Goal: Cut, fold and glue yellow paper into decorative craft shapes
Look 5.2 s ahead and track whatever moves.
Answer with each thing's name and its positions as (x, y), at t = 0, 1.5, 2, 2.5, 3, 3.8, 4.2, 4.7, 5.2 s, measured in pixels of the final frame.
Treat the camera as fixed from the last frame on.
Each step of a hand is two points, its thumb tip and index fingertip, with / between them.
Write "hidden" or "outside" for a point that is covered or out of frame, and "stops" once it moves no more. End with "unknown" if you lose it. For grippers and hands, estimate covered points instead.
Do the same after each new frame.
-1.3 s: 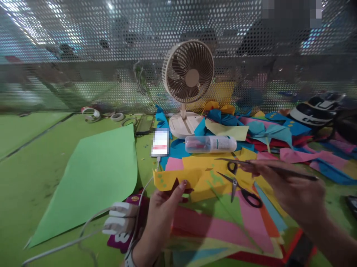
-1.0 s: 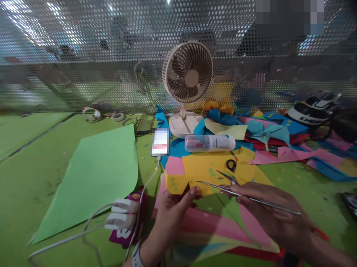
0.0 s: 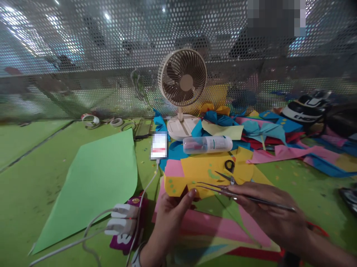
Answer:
folded yellow paper with green dots: (187, 185) (190, 186) (190, 201) (196, 196) (197, 202) (188, 191) (183, 181) (195, 200) (200, 206)
metal tweezers: (247, 197) (256, 180) (228, 184) (232, 172) (232, 187) (275, 182) (272, 181) (266, 182) (266, 182)
left hand: (195, 192)/(194, 189) (197, 195)/(197, 192) (205, 202)/(204, 193) (206, 207)/(202, 195) (207, 216)/(205, 209) (194, 204)/(190, 196) (191, 192)/(185, 185) (209, 208)/(204, 201) (215, 215)/(212, 209)
right hand: (237, 197)/(226, 191) (241, 189)/(228, 178) (215, 207)/(211, 194) (220, 200)/(217, 185) (232, 214)/(222, 192) (262, 198)/(253, 190) (264, 191)/(259, 185) (256, 205)/(241, 189) (231, 210)/(219, 199)

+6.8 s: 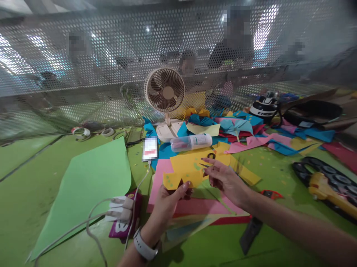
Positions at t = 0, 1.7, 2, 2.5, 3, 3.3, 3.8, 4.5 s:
folded yellow paper with green dots: (183, 179) (172, 174) stops
yellow hot glue gun: (329, 192) (213, 183) (204, 184) (203, 184) (203, 183) (203, 183) (207, 185) (209, 185)
left hand: (189, 185)/(188, 182) (179, 179)/(179, 180) stops
right hand: (207, 169)/(205, 159) (212, 201)/(215, 192) (205, 201)/(205, 193) (205, 201)/(204, 191) (205, 201)/(204, 189) (206, 200)/(205, 190) (211, 201)/(207, 181) (213, 201)/(207, 181)

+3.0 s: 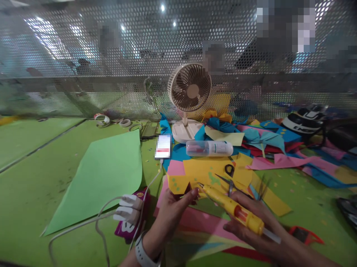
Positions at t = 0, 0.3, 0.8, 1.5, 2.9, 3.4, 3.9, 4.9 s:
folded yellow paper with green dots: (189, 182) (188, 182) (188, 183) (188, 184) (186, 179) (184, 177) (183, 175) (182, 175)
metal tweezers: (262, 188) (262, 188) (262, 188) (262, 188) (262, 188) (262, 188) (260, 196) hidden
yellow hot glue gun: (234, 208) (234, 209) (235, 209) (234, 208) hidden outside outside outside
left hand: (199, 191)/(195, 192) (199, 191)/(195, 192) (199, 191)/(195, 193) (199, 192)/(195, 192) (195, 189)/(193, 184) (194, 186)/(192, 181) (191, 184)/(189, 180) (190, 184)/(188, 179)
right hand: (229, 227)/(227, 209) (231, 226)/(228, 211) (232, 225)/(229, 199) (233, 225)/(229, 198) unknown

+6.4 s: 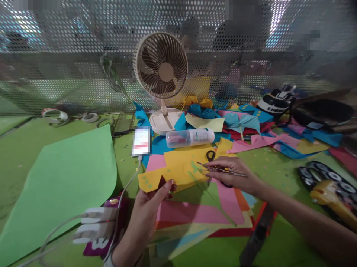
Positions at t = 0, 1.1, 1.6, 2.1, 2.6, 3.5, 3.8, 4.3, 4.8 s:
folded yellow paper with green dots: (161, 176) (161, 176) (160, 175) (160, 175) (160, 175) (161, 176) (161, 176) (162, 176) (173, 181)
metal tweezers: (223, 171) (227, 161) (241, 152) (240, 150) (233, 153) (242, 149) (236, 150) (236, 150) (236, 180)
black-handled scissors: (213, 169) (213, 169) (213, 169) (213, 169) (213, 169) (230, 166) stops
left hand: (171, 184)/(169, 179) (171, 183)/(167, 179) (170, 184)/(166, 179) (172, 182)/(166, 177) (172, 183)/(166, 178) (173, 183)/(168, 179) (173, 183)/(168, 179) (173, 184)/(167, 180) (181, 189)/(179, 186)
right hand: (210, 175)/(205, 168) (217, 160)/(219, 166) (226, 149)/(229, 157) (227, 147)/(226, 150) (221, 150)/(218, 147) (232, 147)/(227, 149) (225, 151)/(221, 151) (224, 149)/(221, 151) (220, 181)/(214, 181)

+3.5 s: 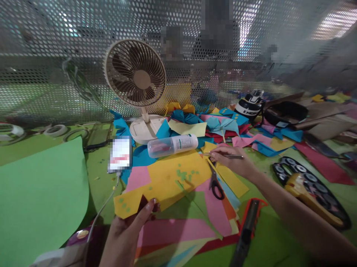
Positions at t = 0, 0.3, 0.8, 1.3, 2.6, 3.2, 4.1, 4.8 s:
folded yellow paper with green dots: (141, 197) (140, 197) (142, 196) (155, 200) (156, 202) (156, 202) (155, 205) (154, 205)
metal tweezers: (223, 156) (219, 157) (219, 156) (220, 191) (207, 194) (207, 194) (210, 198) (212, 198)
left hand: (154, 203)/(150, 198) (154, 204)/(149, 199) (154, 204)/(149, 199) (164, 209)/(163, 204) (166, 212)/(165, 204) stops
right hand: (214, 154)/(211, 156) (209, 159)/(205, 158) (208, 156)/(206, 158) (203, 194)/(198, 195) (195, 190)/(194, 189) (195, 190)/(193, 186) (196, 192)/(194, 187) (199, 192)/(198, 186)

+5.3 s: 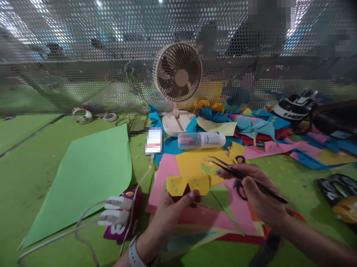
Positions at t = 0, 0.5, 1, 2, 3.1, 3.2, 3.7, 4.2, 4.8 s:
folded yellow paper with green dots: (187, 184) (192, 186) (192, 190) (195, 201) (177, 181) (179, 183) (195, 199) (183, 206) (201, 226)
metal tweezers: (248, 180) (231, 190) (232, 196) (235, 197) (250, 161) (241, 169) (232, 189) (215, 195) (228, 206)
left hand: (196, 193)/(196, 191) (201, 196)/(203, 194) (202, 199)/(203, 186) (214, 223)/(213, 209) (191, 187)/(186, 183) (191, 189)/(187, 186) (209, 215)/(209, 206) (198, 224)/(196, 213) (209, 245)/(210, 237)
right hand: (239, 177)/(232, 168) (215, 192)/(212, 191) (215, 199)/(213, 197) (219, 207)/(218, 199) (246, 156)/(242, 165) (241, 162)/(232, 171) (223, 194)/(220, 193) unknown

